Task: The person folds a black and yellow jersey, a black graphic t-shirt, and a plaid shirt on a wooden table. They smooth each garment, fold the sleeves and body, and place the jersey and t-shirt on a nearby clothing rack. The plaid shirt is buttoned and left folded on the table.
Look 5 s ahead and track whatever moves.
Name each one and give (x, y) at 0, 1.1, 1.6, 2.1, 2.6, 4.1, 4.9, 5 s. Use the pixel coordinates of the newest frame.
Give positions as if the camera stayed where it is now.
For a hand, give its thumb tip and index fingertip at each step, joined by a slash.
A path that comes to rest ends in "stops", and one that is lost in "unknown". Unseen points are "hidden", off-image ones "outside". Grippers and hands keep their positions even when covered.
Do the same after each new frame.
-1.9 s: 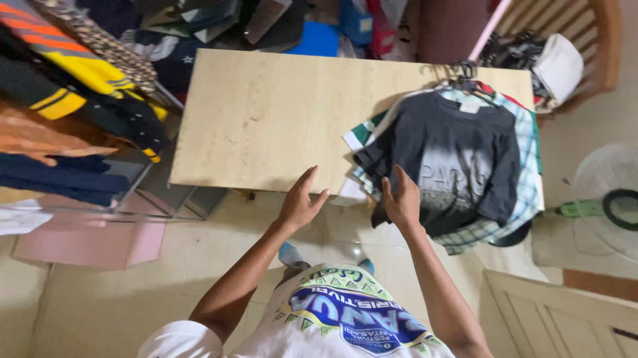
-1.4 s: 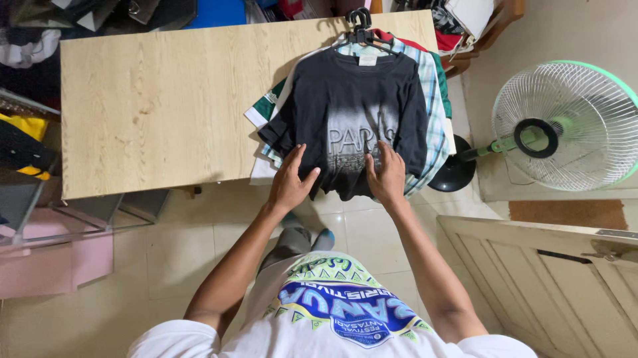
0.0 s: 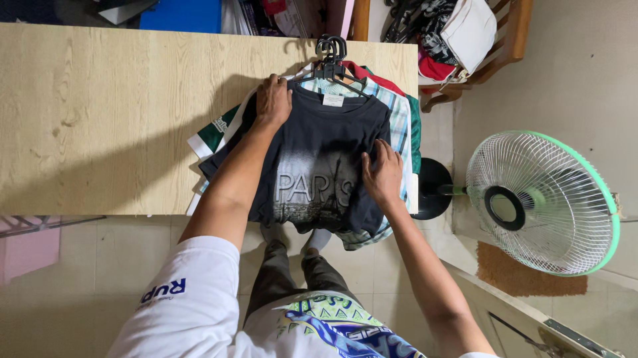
black Paris t-shirt on a hanger: (319, 164) (319, 163) (310, 183) (285, 265) outside outside (38, 155) (55, 136)
left hand: (291, 90)/(283, 83) (299, 85)/(291, 81) (294, 112)/(282, 110) (257, 185)/(246, 174) (181, 269)/(169, 256) outside (4, 60)/outside (13, 36)/outside
right hand: (366, 154)/(378, 140) (367, 98)/(378, 101) (363, 122)/(376, 124) (352, 183)/(368, 185) (282, 264)/(298, 264) (127, 228)/(157, 233) (127, 55)/(166, 65) (132, 33)/(169, 41)

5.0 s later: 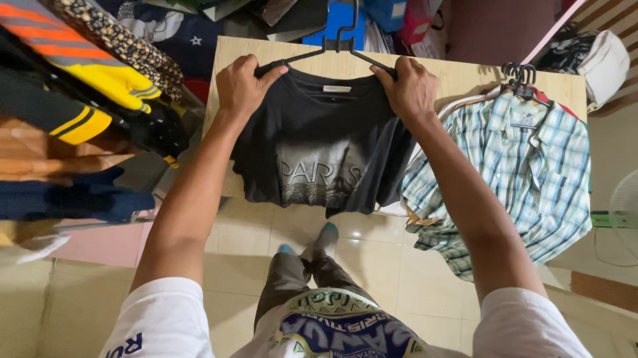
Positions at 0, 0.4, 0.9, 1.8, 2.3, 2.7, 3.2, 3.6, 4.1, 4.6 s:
black Paris t-shirt on a hanger: (323, 147) (317, 133) (315, 141) (313, 148) (312, 141) (312, 141) (313, 141) (310, 149) (312, 147) (317, 141)
left hand: (286, 69)/(251, 77) (282, 36)/(253, 45) (280, 46)/(255, 45) (240, 125)/(230, 128) (189, 105)/(182, 108) (239, 117)/(220, 92) (303, 173)/(293, 146) (267, 175)/(255, 149) (247, 207)/(240, 207) (243, 200)/(230, 185)
right hand: (374, 69)/(400, 76) (353, 38)/(378, 44) (341, 45)/(369, 39) (383, 145)/(395, 148) (421, 116)/(428, 118) (413, 109)/(424, 105) (325, 169)/(339, 144) (353, 172)/(367, 151) (366, 218)/(371, 219) (385, 207)/(393, 204)

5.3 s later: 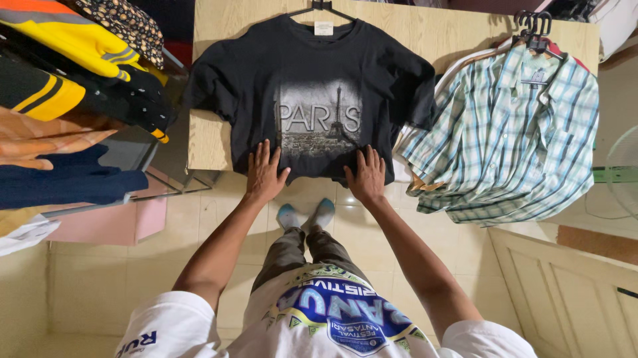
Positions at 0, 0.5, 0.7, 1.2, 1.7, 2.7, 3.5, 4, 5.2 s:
black Paris t-shirt on a hanger: (319, 103) (319, 103) (319, 103) (316, 113) (319, 115) (323, 89) (324, 169) (306, 192) (322, 190)
left hand: (288, 168)/(277, 147) (285, 99)/(272, 75) (289, 56)/(274, 31) (290, 27)/(281, 22) (290, 18)/(283, 19) (302, 2)/(289, 0) (284, 123)/(252, 128) (262, 143)/(230, 144) (259, 142)/(230, 149)
right hand: (346, 167)/(361, 149) (343, 123)/(358, 104) (342, 115)/(358, 97) (345, 103)/(361, 85) (351, 29)/(370, 22) (373, 5)/(392, 11) (376, 111)/(402, 113) (357, 122)/(387, 125) (406, 127)/(432, 124)

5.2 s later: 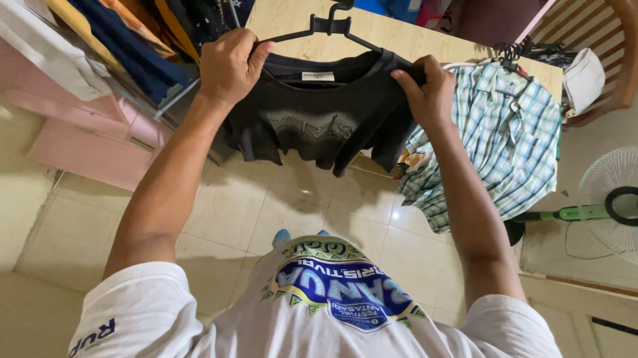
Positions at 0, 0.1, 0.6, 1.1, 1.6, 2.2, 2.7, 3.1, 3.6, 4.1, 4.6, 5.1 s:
black Paris t-shirt on a hanger: (317, 121) (318, 122) (314, 129) (319, 123) (320, 121) (328, 120) (332, 102) (333, 105) (330, 123) (312, 133) (271, 137) (185, 131)
left hand: (275, 44)/(249, 53) (277, 46)/(253, 53) (281, 49)/(255, 56) (283, 49)/(259, 56) (296, 48)/(270, 53) (285, 46)/(262, 48) (235, 110)/(225, 114) (208, 74)/(203, 62) (314, 48)/(282, 62) (293, 57)/(264, 70) (225, 76)/(203, 96) (128, 71)/(106, 100)
right hand: (395, 73)/(417, 75) (399, 82)/(418, 86) (392, 153)/(398, 156) (457, 91)/(456, 98) (379, 62)/(408, 78) (396, 56)/(423, 78) (419, 34)/(443, 62) (414, 40)/(440, 62) (390, 55)/(421, 73) (369, 65)/(394, 77) (302, 66)/(327, 71) (213, 53)/(243, 54)

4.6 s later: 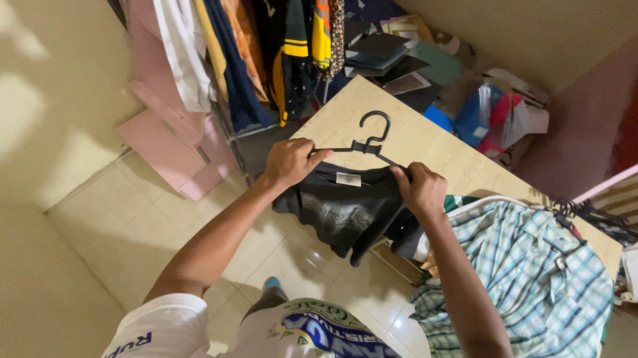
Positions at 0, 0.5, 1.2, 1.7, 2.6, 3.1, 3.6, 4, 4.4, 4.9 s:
black Paris t-shirt on a hanger: (341, 212) (287, 187) (265, 175) (270, 180) (285, 174) (287, 168) (294, 169) (279, 150) (256, 110) (251, 83)
left hand: (330, 153)/(303, 158) (262, 120)/(233, 132) (217, 119)/(191, 130) (233, 102)/(225, 102) outside (272, 27)/(258, 46) (257, 44)/(251, 66) outside/(233, 15) outside outside
right hand: (392, 167)/(411, 179) (327, 130)/(349, 139) (280, 126)/(287, 124) (297, 129)/(304, 130) (320, 126)/(326, 128) (327, 110)/(334, 114) (319, 115)/(330, 118) (289, 86)/(297, 79) (224, 19)/(236, 10) outside

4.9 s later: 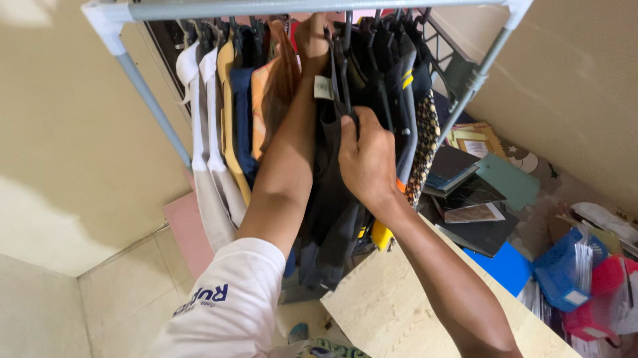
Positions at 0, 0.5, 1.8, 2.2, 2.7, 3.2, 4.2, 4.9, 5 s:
black Paris t-shirt on a hanger: (331, 194) (323, 187) (332, 158) (344, 170) (330, 170) (330, 170) hidden hidden hidden
left hand: (319, 12)/(328, 21) outside/(314, 0) (308, 169)/(303, 159) (333, 236)/(327, 228) (384, 286)/(368, 266) outside/(420, 326) outside outside outside
right hand: (348, 117)/(353, 113) (332, 76)/(338, 78) (364, 222)/(364, 196) (388, 258)/(383, 241) (430, 309)/(438, 292) outside outside outside outside

